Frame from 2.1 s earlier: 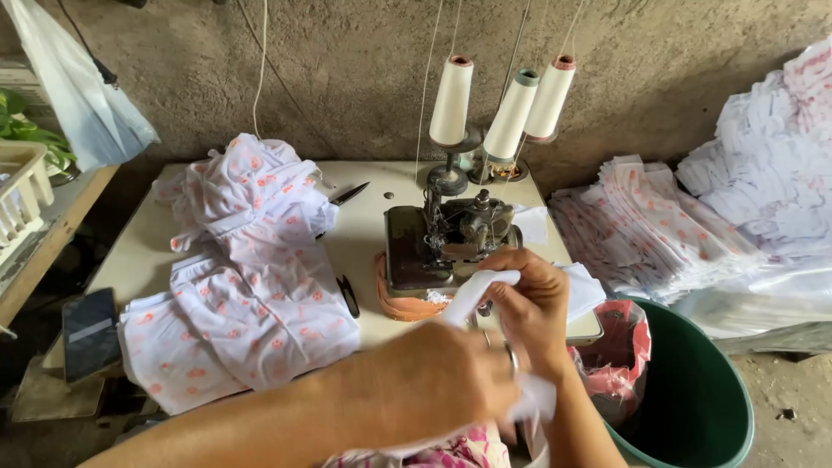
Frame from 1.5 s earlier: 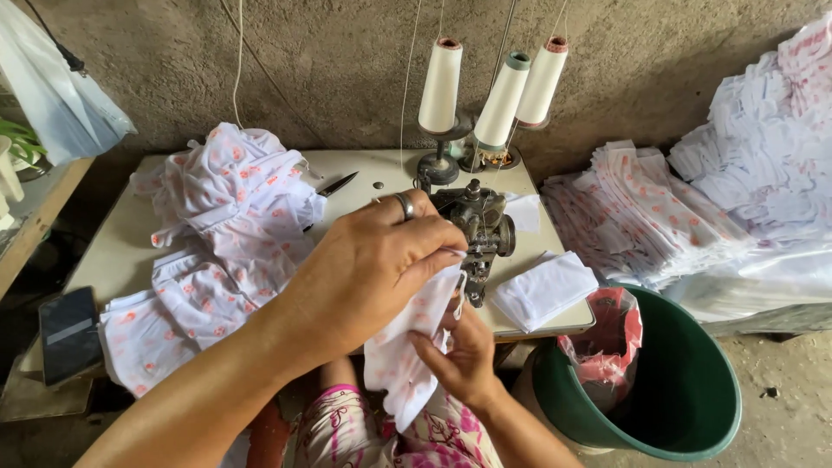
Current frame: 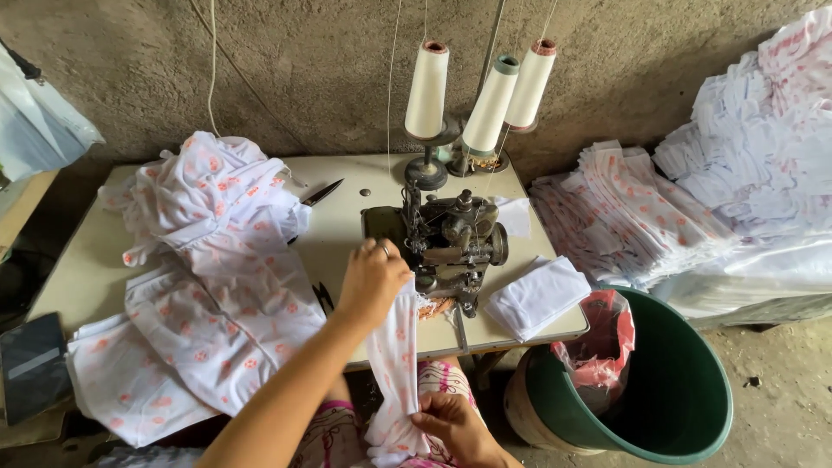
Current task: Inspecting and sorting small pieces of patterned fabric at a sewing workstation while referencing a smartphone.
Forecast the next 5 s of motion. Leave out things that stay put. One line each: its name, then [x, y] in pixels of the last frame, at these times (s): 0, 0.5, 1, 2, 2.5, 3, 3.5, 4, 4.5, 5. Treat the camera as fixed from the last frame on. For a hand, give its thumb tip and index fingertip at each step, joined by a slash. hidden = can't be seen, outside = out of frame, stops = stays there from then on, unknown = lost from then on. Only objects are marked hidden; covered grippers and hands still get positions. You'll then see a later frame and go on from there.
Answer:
white baby pants with orange print: [394, 364] [407, 365] [409, 356] [397, 335] [401, 318] [395, 310] [408, 323] [407, 312] [412, 313] [399, 304]
left hand: [408, 276]/[399, 272] [407, 307]/[417, 270] [421, 297]/[419, 278] [422, 299]/[417, 280] [419, 294]/[420, 280] [386, 381]/[375, 387] [428, 403]/[415, 399] [467, 419]/[466, 405] [421, 344]/[442, 336] [365, 285]/[327, 269]
right hand: [410, 418]/[412, 420] [434, 412]/[432, 410] [430, 393]/[430, 399] [423, 320]/[419, 333] [426, 326]/[428, 346] [431, 387]/[436, 395] [468, 400]/[488, 417] [471, 427]/[466, 422] [503, 387]/[510, 381] [451, 409]/[449, 407]

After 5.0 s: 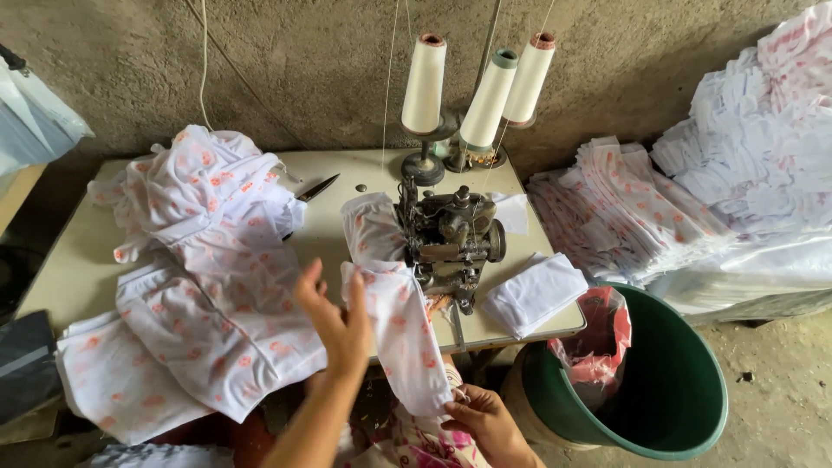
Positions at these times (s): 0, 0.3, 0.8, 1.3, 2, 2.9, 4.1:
white baby pants with orange print: [393, 299] [392, 298] [380, 278] [390, 294] [375, 262] [378, 269] [379, 335]
left hand: [357, 279]/[318, 263] [399, 315]/[395, 304] [416, 304]/[410, 280] [419, 299]/[411, 275] [420, 303]/[415, 286] [363, 239]/[374, 218] [358, 356]/[347, 340]
right hand: [445, 404]/[443, 402] [458, 412]/[459, 406] [449, 417]/[451, 415] [433, 403]/[434, 402] [412, 364]/[416, 366] [412, 305]/[411, 295] [414, 308]/[419, 319]

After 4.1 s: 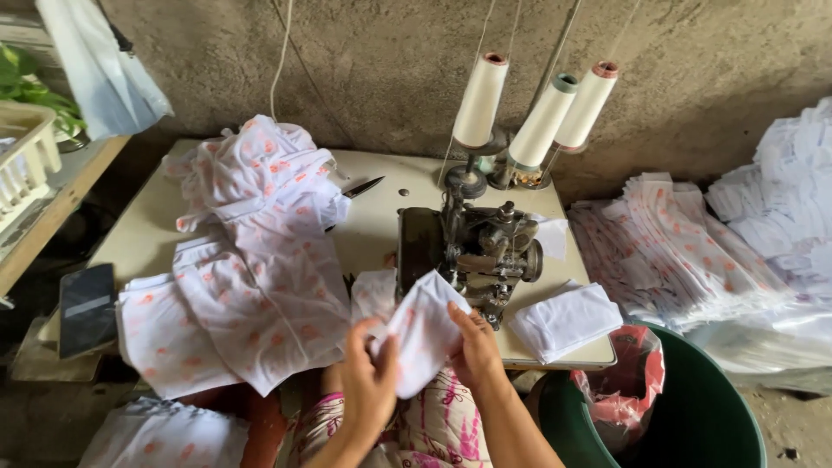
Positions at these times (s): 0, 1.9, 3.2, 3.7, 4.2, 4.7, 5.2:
white baby pants with orange print: [411, 328] [395, 451] [241, 232] [280, 286] stops
left hand: [392, 341]/[383, 325] [368, 447]/[380, 431] [133, 271]/[137, 264] [256, 421]/[240, 422] outside outside outside
right hand: [447, 306]/[450, 318] outside/[433, 439] [309, 226]/[316, 217] [344, 326]/[356, 296] stops

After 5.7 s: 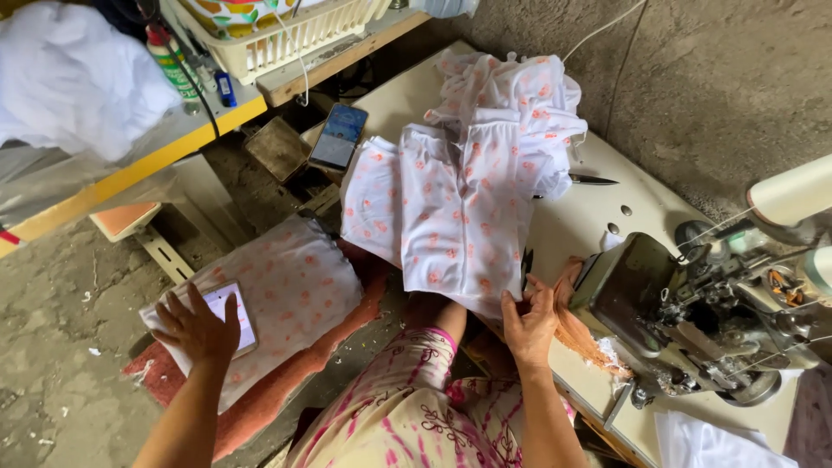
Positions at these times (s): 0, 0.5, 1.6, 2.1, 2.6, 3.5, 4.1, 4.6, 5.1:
left hand: [234, 293]/[191, 283] [314, 145]/[299, 149] [336, 153]/[319, 150] [338, 138]/[310, 147] [326, 132]/[310, 149] [336, 137]/[316, 151] [417, 271]/[391, 250] [423, 239]/[408, 222] [536, 131]/[536, 130]

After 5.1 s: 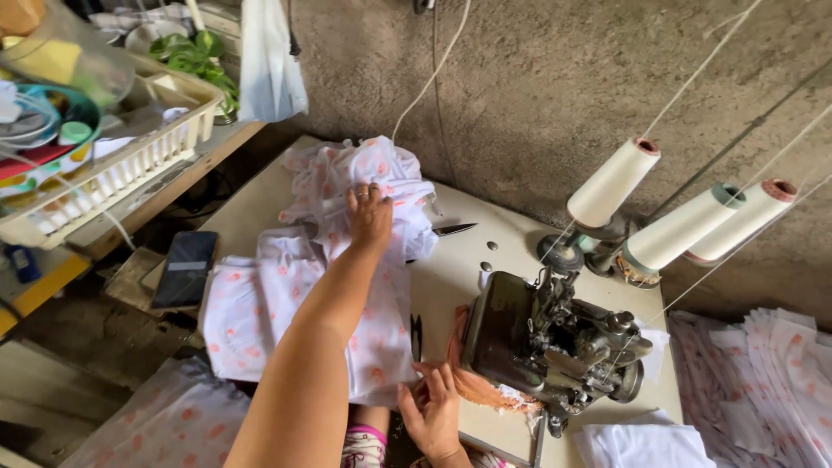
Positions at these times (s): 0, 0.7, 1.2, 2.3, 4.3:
white baby pants with orange print: [370, 179] [459, 107] outside outside outside
left hand: [386, 206]/[388, 204] [432, 76]/[435, 69] outside outside outside/[315, 465]
right hand: [403, 384]/[410, 370] [453, 391]/[466, 351] outside outside outside

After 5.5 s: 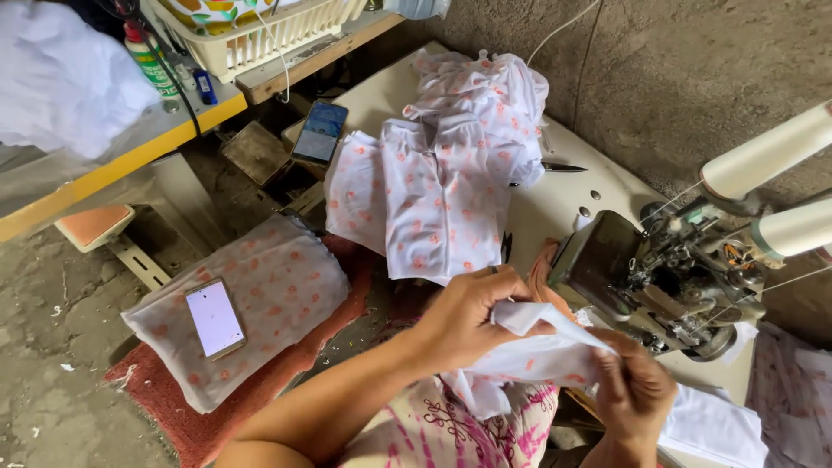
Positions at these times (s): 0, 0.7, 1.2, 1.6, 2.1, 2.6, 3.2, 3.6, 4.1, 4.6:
white baby pants with orange print: [526, 354] [576, 398] [539, 387] [545, 387] [588, 367] [574, 400] [528, 412] [502, 400] [512, 394] [521, 369]
left hand: [545, 330]/[543, 309] [388, 317]/[381, 307] [217, 349]/[173, 374] [220, 347]/[175, 368] [570, 352]/[578, 335] [548, 347]/[537, 336] [669, 370]/[709, 376] [647, 381]/[636, 370] [609, 424]/[599, 390] [594, 339]/[592, 336]
right hand: [599, 349]/[600, 338] [689, 418]/[681, 402] [616, 371]/[620, 355] [615, 366]/[622, 350] [622, 347]/[636, 344] [693, 389]/[703, 379] [680, 381]/[688, 363] [667, 370]/[671, 357] [681, 384]/[687, 373] [557, 358]/[573, 334]

